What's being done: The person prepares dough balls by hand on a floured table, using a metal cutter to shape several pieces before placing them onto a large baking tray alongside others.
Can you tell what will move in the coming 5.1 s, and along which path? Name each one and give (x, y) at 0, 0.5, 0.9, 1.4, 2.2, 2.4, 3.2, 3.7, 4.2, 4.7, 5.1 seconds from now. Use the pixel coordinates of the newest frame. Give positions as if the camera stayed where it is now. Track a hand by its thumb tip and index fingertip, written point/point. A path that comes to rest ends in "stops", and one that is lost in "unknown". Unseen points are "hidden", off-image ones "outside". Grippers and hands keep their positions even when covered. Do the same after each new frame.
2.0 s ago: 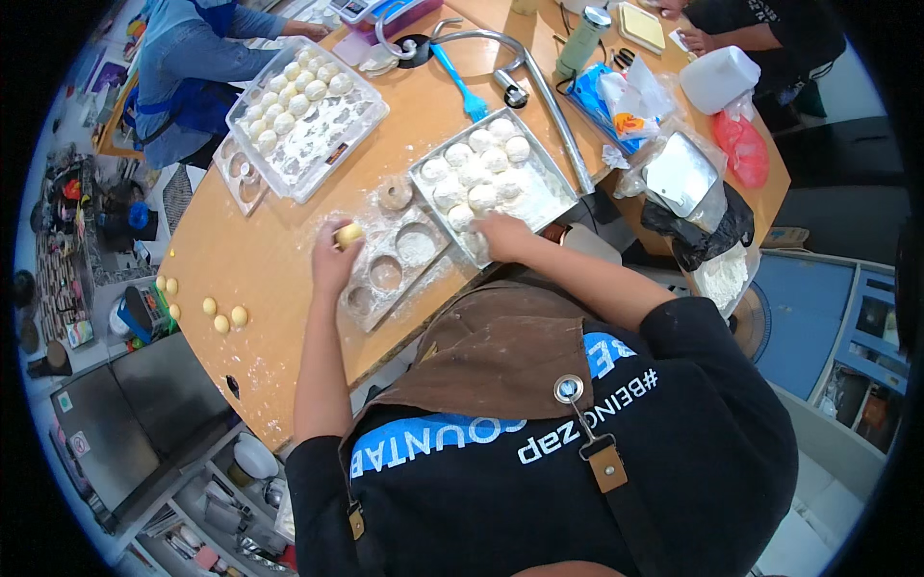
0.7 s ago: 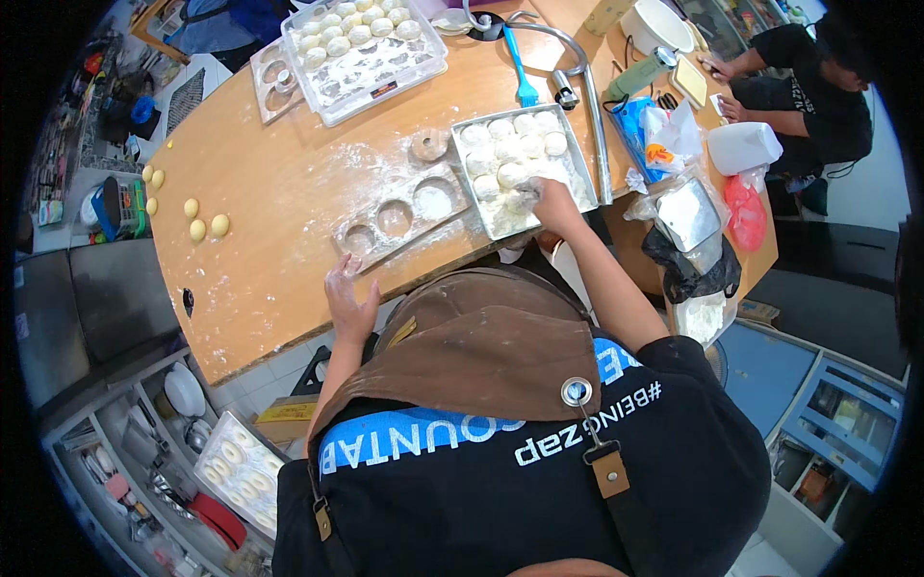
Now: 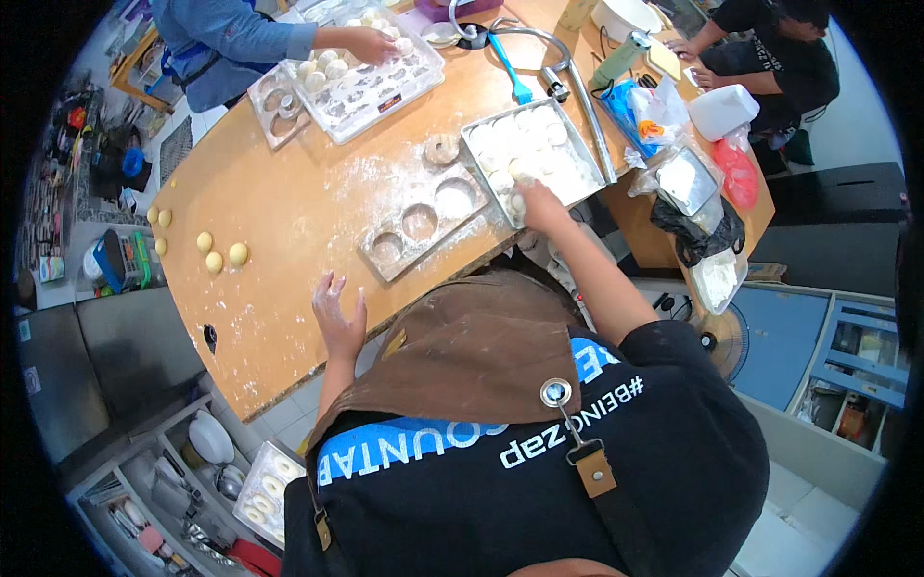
round dough ball: (520, 203) (566, 150) stops
round dough ball: (238, 254) (238, 254) (238, 254) (238, 254) (238, 254) (241, 247) (438, 187) (532, 188) (523, 182) (519, 195) (515, 205)
left hand: (359, 299)/(342, 279) (357, 311)/(338, 292) (375, 307)/(352, 286) (379, 298)/(355, 277) (266, 270)/(243, 257) (264, 252)/(248, 236) (438, 209)/(429, 179) (509, 213)/(510, 181) (409, 269)/(387, 248) (353, 292)/(328, 273) (344, 320)/(316, 304)
right hand: (532, 212)/(515, 191) (579, 158)/(574, 141) (579, 156)/(571, 144) (575, 158)/(568, 145) (534, 207)/(518, 191) (527, 217)/(516, 206) (548, 172)/(544, 166) (542, 190)/(537, 181) (527, 196)/(516, 185) (528, 208)/(527, 184) (527, 215)/(508, 194)

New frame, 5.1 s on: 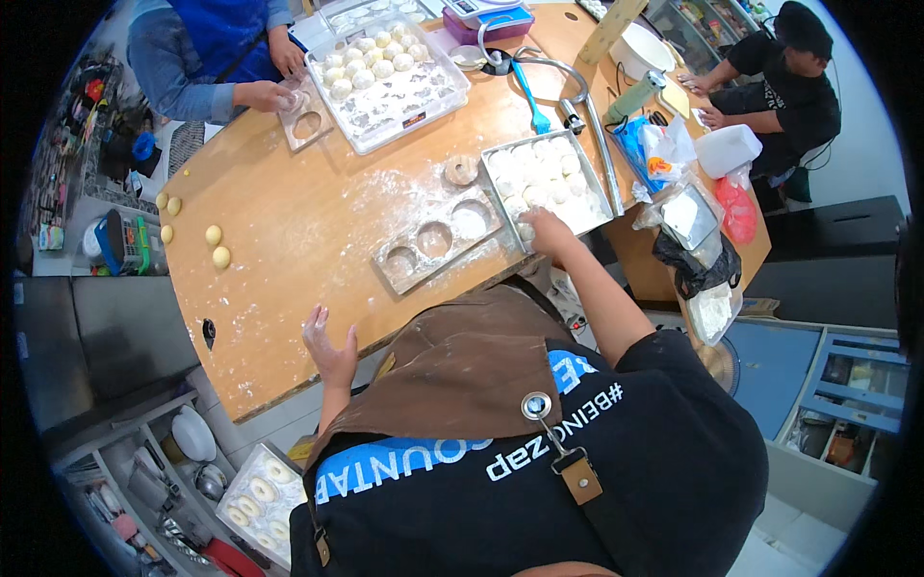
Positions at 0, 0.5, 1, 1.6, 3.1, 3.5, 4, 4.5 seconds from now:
round dough ball: (527, 231) (550, 216) (526, 228) stops
round dough ball: (221, 257) (221, 257) (221, 257) (221, 257) (221, 257) (230, 254) (240, 266) (513, 219)
left hand: (351, 330)/(325, 310) (354, 346)/(328, 327) (367, 333)/(342, 312) (430, 315)/(405, 296) (270, 306)/(246, 291) (247, 257)/(235, 245) (248, 263)/(233, 263) (510, 229)/(508, 206)
right hand: (536, 241)/(519, 219) (563, 224)/(552, 206) (537, 236)/(521, 217) (568, 226)/(567, 220) (579, 218)/(579, 208) (584, 234)/(588, 225) (584, 224)/(585, 219) (556, 230)/(558, 213)

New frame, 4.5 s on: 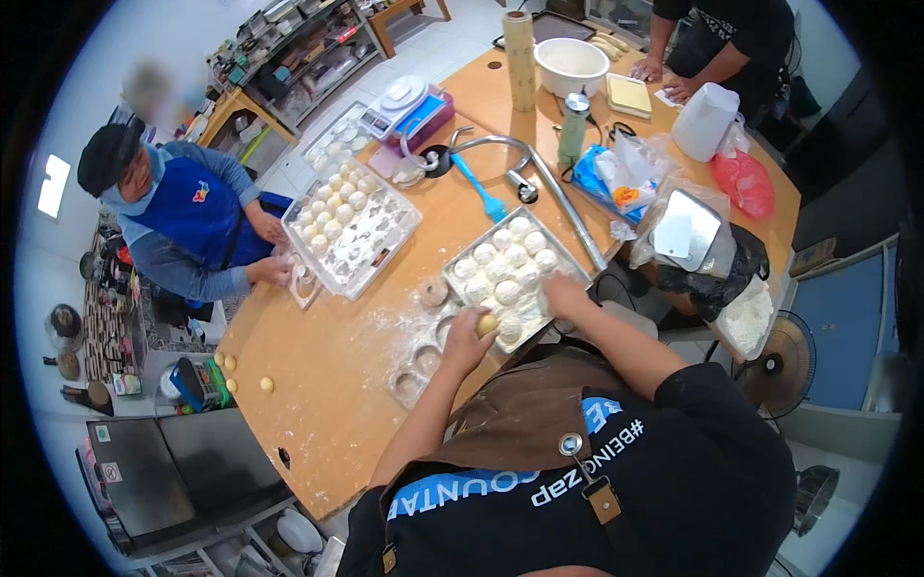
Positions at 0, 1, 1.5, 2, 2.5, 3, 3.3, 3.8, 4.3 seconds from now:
round dough ball: (488, 325) (529, 309) stops
left hand: (493, 331)/(485, 310) (444, 387)/(428, 377) (401, 412)/(385, 402) (375, 423)/(361, 413) (368, 433)/(352, 425) (369, 428)/(354, 419) (369, 433)/(354, 422) stops
right hand: (551, 305)/(549, 286) (534, 287)/(531, 284) (543, 299)/(535, 288) (567, 291)/(559, 260) (571, 289)/(569, 282) (547, 310)/(533, 299) (558, 291)/(548, 276) (542, 308)/(531, 294) (530, 324)/(518, 307)

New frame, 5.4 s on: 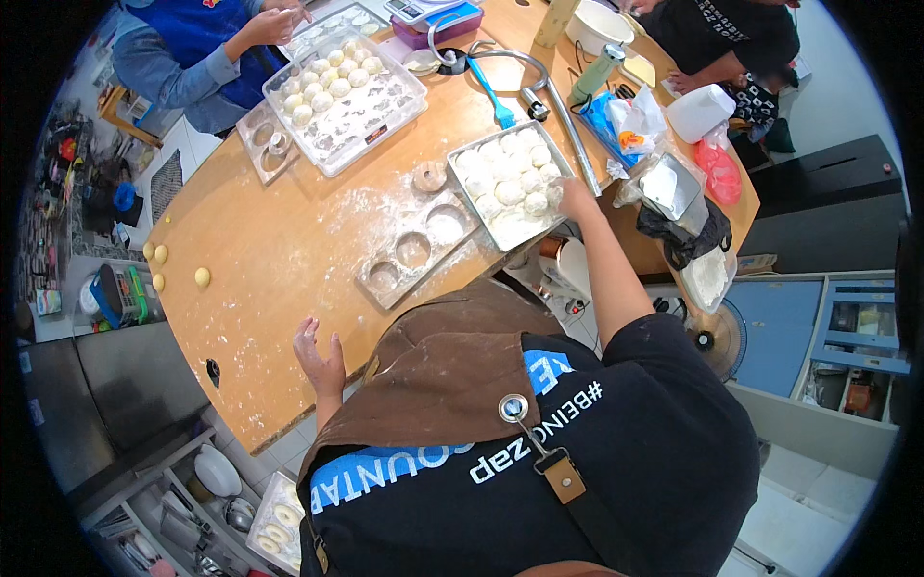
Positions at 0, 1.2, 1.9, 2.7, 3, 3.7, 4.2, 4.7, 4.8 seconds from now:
round dough ball: (202, 277) (202, 277) (202, 277) (202, 282) (215, 277) (255, 263) (509, 214) (518, 210) hidden
left hand: (334, 337)/(317, 321) (373, 323)/(355, 306) (353, 328)/(335, 315) (228, 285)/(208, 276) (222, 277)/(211, 268) (246, 258)/(252, 250) (510, 226)/(509, 201) (466, 230)/(451, 206) (445, 251)/(427, 233)
right hand: (559, 199)/(552, 184) (562, 203)/(549, 187) (548, 209)/(544, 191) (537, 230)/(520, 204) (528, 239)/(519, 233) (526, 195)/(520, 195) (543, 193)/(538, 189) (529, 205)/(516, 200) (527, 201)/(512, 196)

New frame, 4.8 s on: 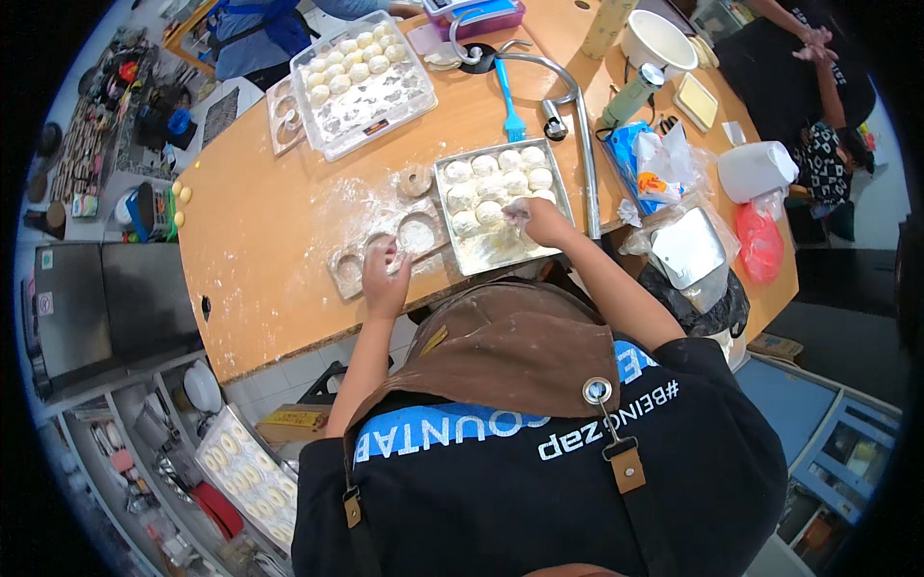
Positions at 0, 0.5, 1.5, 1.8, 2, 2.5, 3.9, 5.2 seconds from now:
left hand: (409, 260)/(395, 238) (425, 297)/(413, 280) (460, 265)/(461, 258) stops
right hand: (518, 226)/(504, 217) (475, 263)/(468, 258) (505, 222)/(497, 217) (507, 242)/(494, 227) (508, 245)/(491, 232) (540, 249)/(540, 249) (519, 217)/(514, 212) (551, 232)/(535, 219)

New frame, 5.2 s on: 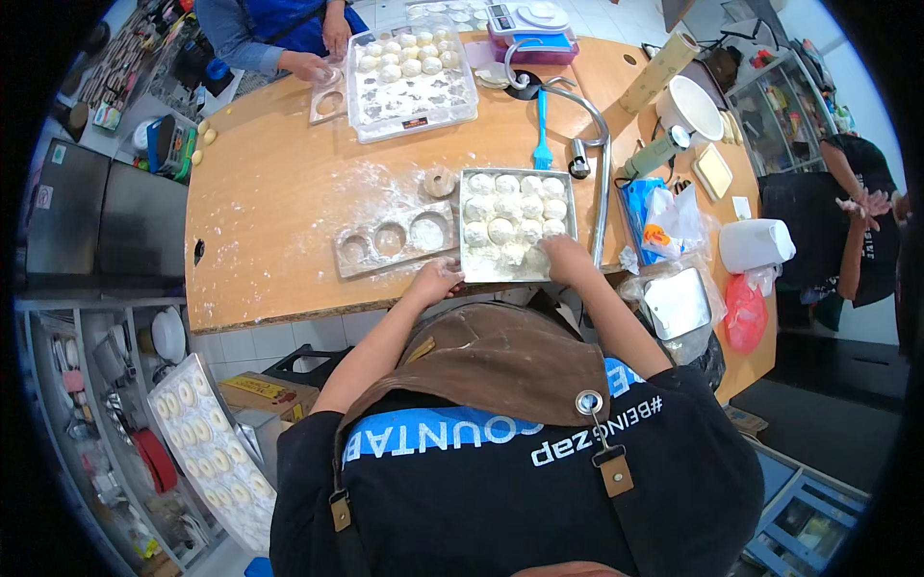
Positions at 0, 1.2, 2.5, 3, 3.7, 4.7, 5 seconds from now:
round dough ball: (196, 157) (196, 157) (189, 184) (243, 216) (399, 245) (379, 269) (372, 272)
left hand: (464, 276)/(458, 265) (207, 242)/(191, 245) (194, 191)/(192, 188) (241, 213)/(248, 207) (394, 251)/(401, 229) (376, 273)/(381, 253) (371, 276)/(375, 255)
right hand: (554, 262)/(542, 246) (505, 248)/(512, 238) (549, 282)/(557, 280) (541, 246)/(540, 233) (516, 254)/(519, 239) (495, 274)/(487, 254) (514, 238)/(506, 221)

